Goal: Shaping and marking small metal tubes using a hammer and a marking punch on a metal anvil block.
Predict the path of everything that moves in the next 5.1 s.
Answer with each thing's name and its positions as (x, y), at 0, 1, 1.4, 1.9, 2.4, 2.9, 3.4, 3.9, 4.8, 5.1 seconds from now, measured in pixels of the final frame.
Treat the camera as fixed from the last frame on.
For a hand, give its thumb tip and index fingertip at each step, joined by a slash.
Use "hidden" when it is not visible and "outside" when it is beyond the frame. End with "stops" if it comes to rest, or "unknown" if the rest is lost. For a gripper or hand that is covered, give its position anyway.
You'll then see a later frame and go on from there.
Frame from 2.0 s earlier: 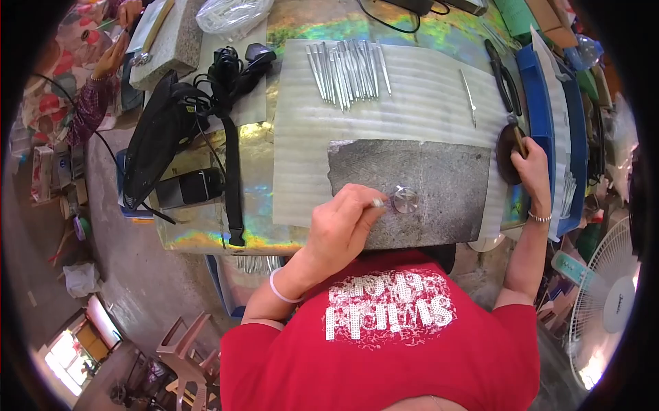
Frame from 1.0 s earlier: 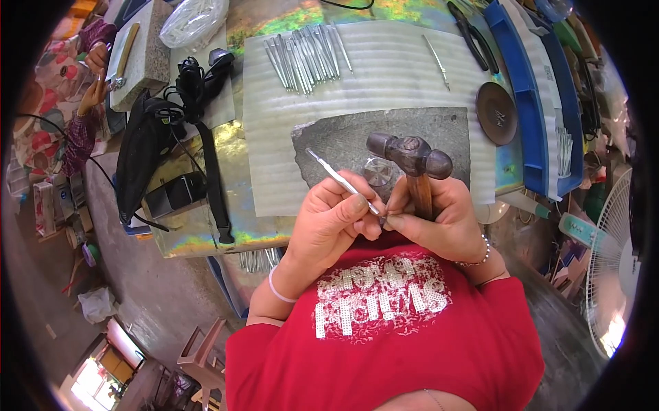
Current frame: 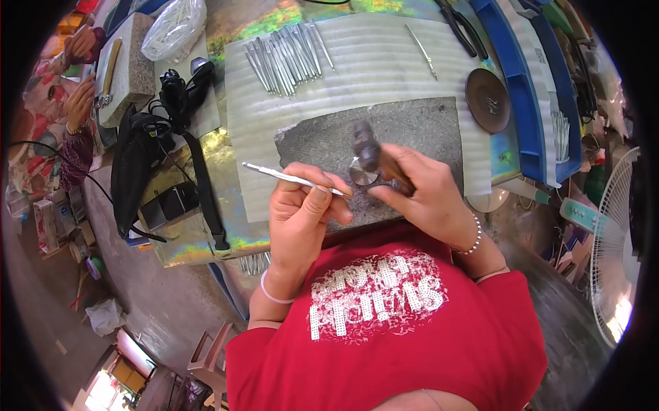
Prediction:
ball-peen hammer with wooden handle: (383, 164) (412, 156) (426, 184) (444, 216) (436, 227) (454, 238) (488, 196) (416, 140) (393, 112) (393, 112)
slim silver metal rod: (293, 179) (315, 176) (372, 195) (369, 184) (366, 180) (371, 180) (320, 167) (280, 153) (320, 170) (359, 175)
slim silver metal rod with screw tip: (421, 51) (421, 51) (421, 51) (421, 51) (421, 51) (421, 51) (421, 51) (421, 51) (437, 94) (385, 199)
left hand: (320, 186)/(323, 181) (347, 175)/(349, 174) (357, 192)/(365, 181) (357, 184)/(360, 179) (359, 179)/(363, 177) (360, 178)/(362, 176) (360, 183)/(358, 180) (304, 157)/(321, 158) (329, 181)/(340, 165) (356, 189)/(357, 165)
right hand: (379, 191)/(381, 149) (405, 177)/(401, 158) (405, 214)/(400, 179) (445, 242)/(442, 203) (448, 254)/(443, 217) (461, 265)/(472, 221) (478, 228)/(488, 179) (435, 152)/(432, 118) (437, 94)/(423, 73) (387, 191)/(383, 174)

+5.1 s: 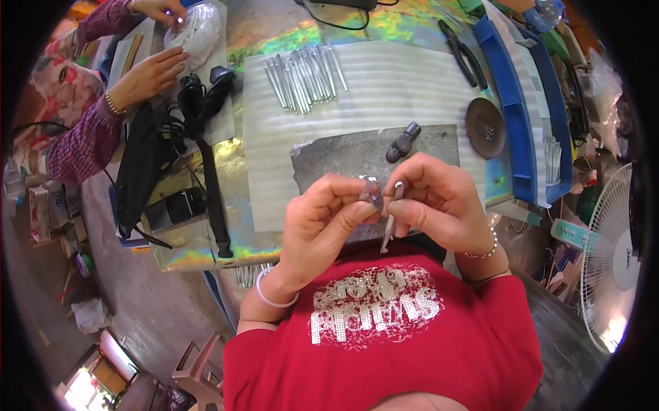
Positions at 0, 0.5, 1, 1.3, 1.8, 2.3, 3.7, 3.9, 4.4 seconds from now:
slim silver metal rod: (370, 193) (377, 211) (365, 228) (365, 217) (363, 216) (390, 237) (365, 247) (325, 212) (325, 189)
slim silver metal rod with screw tip: (392, 216) (386, 212) (373, 228) (374, 215) (376, 211) (400, 234) (374, 241) (450, 108) (427, 64)
left hand: (366, 206)/(369, 184) (369, 227)/(365, 216) (377, 211)/(376, 204) (374, 202)/(369, 199) (377, 193)/(370, 194) (410, 231)/(391, 225) (370, 233)/(363, 227) (344, 227)/(324, 206) (343, 204)/(338, 197)
right hand: (395, 208)/(392, 193) (377, 223)/(379, 209) (377, 185)/(386, 191) (370, 162)/(380, 173) (375, 158)/(382, 170) (412, 183)/(416, 195) (364, 185)/(369, 198) (443, 66)/(438, 77) (431, 88)/(433, 77)

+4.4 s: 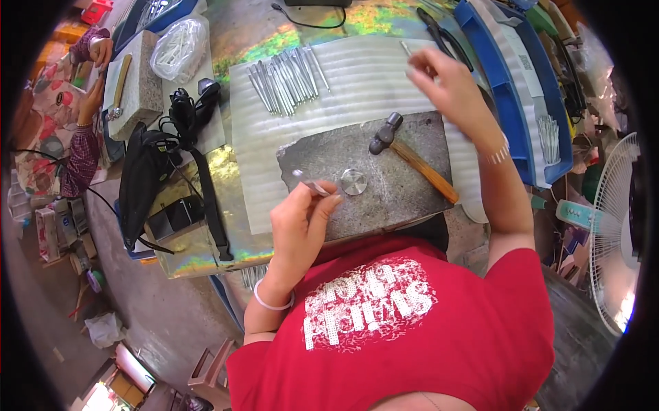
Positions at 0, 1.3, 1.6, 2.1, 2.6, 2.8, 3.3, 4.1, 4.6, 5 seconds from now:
ball-peen hammer with wooden handle: (410, 156) (415, 180) (378, 215) (428, 225) (458, 261) (452, 227) (407, 138) (408, 145) stops
slim silver metal rod: (314, 185) (332, 189) (344, 191) (364, 194) (372, 193) (359, 187) (284, 173) (320, 210) (348, 181) (340, 203)
slim silver metal rod with screw tip: (409, 52) (417, 64) (417, 64) (417, 64) (417, 64) (417, 64) (417, 64) (410, 123) (396, 192) (356, 203)
left hand: (334, 198)/(328, 191) (343, 189)/(345, 182) (352, 208)/(361, 193) (355, 193)/(359, 187) (355, 195)/(362, 189) (355, 193)/(355, 187) (306, 181)/(316, 177) (320, 201)/(327, 187) (343, 202)/(343, 174) (342, 220)/(337, 207)
right hand: (414, 76)/(416, 65) (413, 204)/(414, 178) (375, 232)/(367, 203) (442, 240)/(430, 209) (470, 293)/(460, 265) (455, 237)/(452, 188) (430, 157)/(423, 126) (422, 54)/(420, 42) (390, 202)/(384, 187) (350, 214)/(349, 203)

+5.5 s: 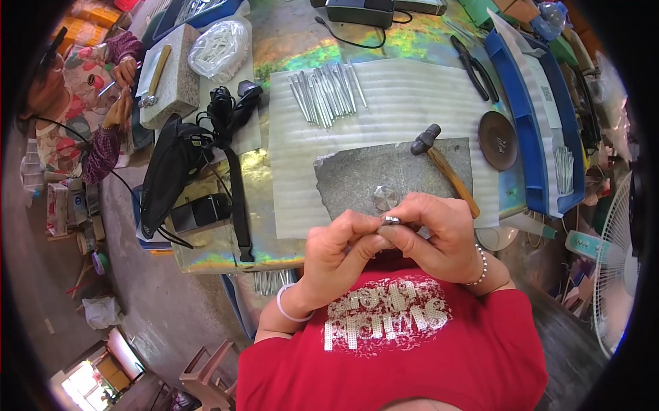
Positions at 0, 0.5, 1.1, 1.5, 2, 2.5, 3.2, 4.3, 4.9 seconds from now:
slim silver metal rod: (387, 221) (378, 239) (375, 221) (406, 239) (437, 241) (426, 232) (339, 131) hidden hidden
slim silver metal rod with screw tip: (395, 221) (383, 239) (384, 219) (414, 239) (442, 241) (431, 231) (452, 90) (429, 86) (429, 86)
bunch of silver metal rods: (325, 94) (325, 94) (325, 94) (325, 94) (325, 94) (325, 94) (325, 94) (320, 89) (308, 92)
left hand: (381, 238)/(378, 228) (385, 225)/(380, 226) (392, 201)/(376, 209) (428, 228)/(404, 229) (457, 231)/(439, 232) (448, 220)/(427, 222) (348, 106)/(334, 113) (349, 87)/(310, 57) (318, 86)/(307, 62)
right hand: (389, 233)/(391, 221) (385, 199)/(398, 206) (386, 165)/(393, 179) (428, 184)/(430, 197) (456, 194)/(457, 206) (448, 183)/(450, 198) (450, 55)/(451, 66) unknown

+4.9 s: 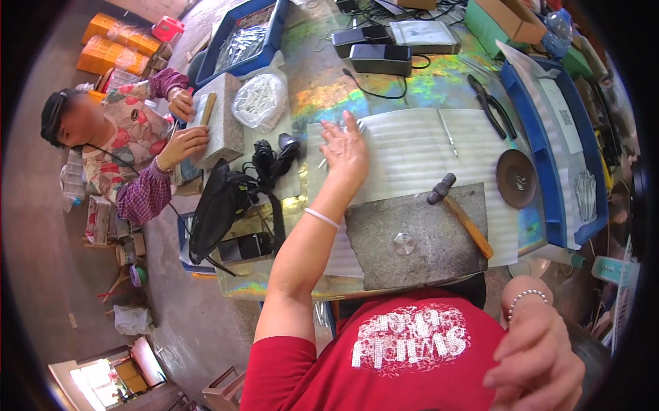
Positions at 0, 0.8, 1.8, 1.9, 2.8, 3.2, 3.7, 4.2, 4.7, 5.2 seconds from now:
bunch of silver metal rods: (341, 141) (315, 122) (385, 240) (385, 240) (401, 264) (396, 296) (381, 252) (363, 258) (380, 303) (383, 301)
left hand: (349, 136)/(338, 113) (313, 134)/(306, 112) (409, 245)/(367, 217) (408, 245)/(367, 217) (413, 278)/(420, 233) (403, 271)/(421, 262) (405, 270)/(410, 255) (388, 256)/(383, 251) (395, 307)/(405, 300) (390, 308)/(401, 288)

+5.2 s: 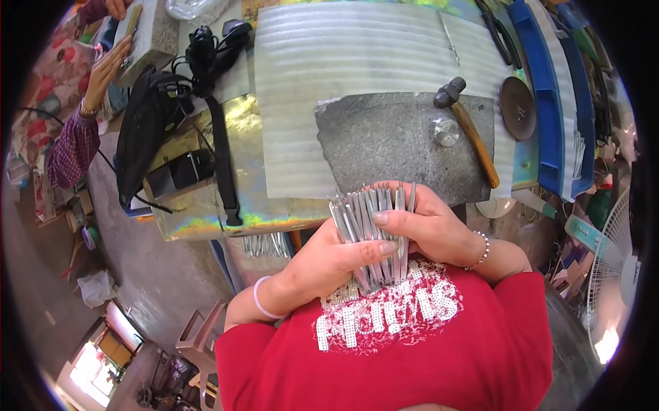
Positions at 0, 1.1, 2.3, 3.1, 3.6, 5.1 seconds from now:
bunch of silver metal rods: (374, 236) (379, 172) (394, 181) (398, 196) (388, 196) (372, 202)
left hand: (387, 246)/(395, 218) (393, 184)/(398, 166) (406, 195)/(413, 171) (405, 212)/(417, 183) (396, 207)/(408, 176) (376, 213)/(393, 191)
right hand: (379, 216)/(357, 207) (381, 151)/(357, 161) (398, 165)/(370, 162) (404, 184)/(378, 170) (394, 178)/(370, 165) (377, 186)/(358, 181)

